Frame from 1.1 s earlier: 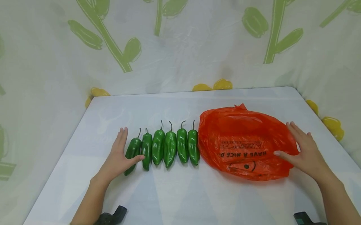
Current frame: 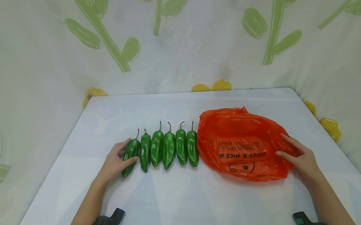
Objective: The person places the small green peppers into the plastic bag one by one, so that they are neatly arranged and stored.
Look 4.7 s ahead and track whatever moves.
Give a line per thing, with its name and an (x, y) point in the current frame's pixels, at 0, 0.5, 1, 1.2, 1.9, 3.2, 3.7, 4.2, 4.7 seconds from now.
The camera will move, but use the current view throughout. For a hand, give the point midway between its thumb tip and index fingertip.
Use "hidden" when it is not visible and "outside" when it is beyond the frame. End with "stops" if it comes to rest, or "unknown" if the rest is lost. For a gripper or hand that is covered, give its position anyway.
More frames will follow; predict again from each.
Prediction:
small green pepper: (131, 155) (128, 152) (131, 147) (131, 145) (147, 138) (174, 126) (186, 123) (205, 118) (226, 119)
left hand: (132, 149) (128, 146) (130, 142) (132, 139) (148, 134) (176, 125) (189, 121) (208, 117) (229, 119)

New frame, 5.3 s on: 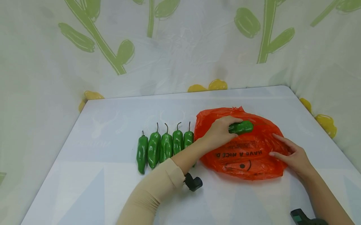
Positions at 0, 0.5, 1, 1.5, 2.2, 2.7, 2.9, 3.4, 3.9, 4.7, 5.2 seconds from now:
small green pepper: (238, 128) (236, 131) (234, 129) (233, 131) (232, 132) stops
left hand: (240, 128) (239, 130) (235, 128) (236, 129) (243, 132) (236, 133) (234, 131) (227, 132) (214, 130) (179, 133) (158, 137)

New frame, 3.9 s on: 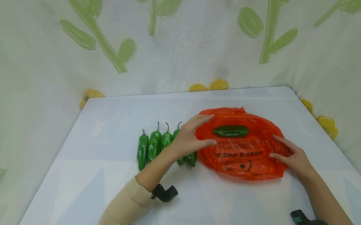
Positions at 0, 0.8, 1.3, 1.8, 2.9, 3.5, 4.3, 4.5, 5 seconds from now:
small green pepper: (143, 152) (143, 152) (143, 152) (143, 152) (142, 153) (141, 151) (139, 148) (139, 147) (144, 143)
left hand: (215, 130) (180, 133) (159, 136) (139, 135) (142, 143) (140, 142) (141, 142) (141, 141) (147, 138)

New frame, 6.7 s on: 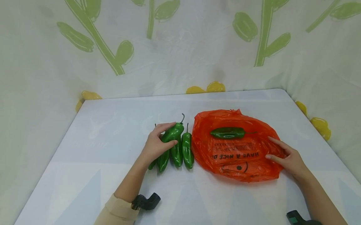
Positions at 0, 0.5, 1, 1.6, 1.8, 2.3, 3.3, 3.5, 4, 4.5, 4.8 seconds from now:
small green pepper: (171, 134) (182, 132) (200, 129) (220, 130) (228, 133) (237, 141) (234, 143) (233, 143) (233, 143) (231, 143) (229, 143)
left hand: (175, 132) (187, 130) (205, 128) (223, 130) (230, 134) (239, 141) (236, 144) (236, 143) (239, 143) (234, 143) (228, 144)

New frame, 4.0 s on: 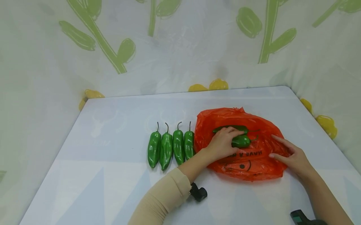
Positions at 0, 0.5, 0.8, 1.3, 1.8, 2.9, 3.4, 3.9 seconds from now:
left hand: (242, 141) (237, 142) (231, 143) (216, 143) (199, 142) (160, 141) (153, 138) (154, 141)

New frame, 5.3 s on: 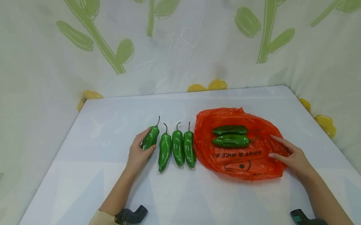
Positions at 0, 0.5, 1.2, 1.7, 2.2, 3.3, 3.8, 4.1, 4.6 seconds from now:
small green pepper: (149, 141) (157, 136) (174, 130) (190, 130) (209, 131) (240, 147) stops
left hand: (151, 137) (159, 133) (177, 129) (193, 127) (213, 131) (243, 148) (241, 150) (238, 148) (240, 145)

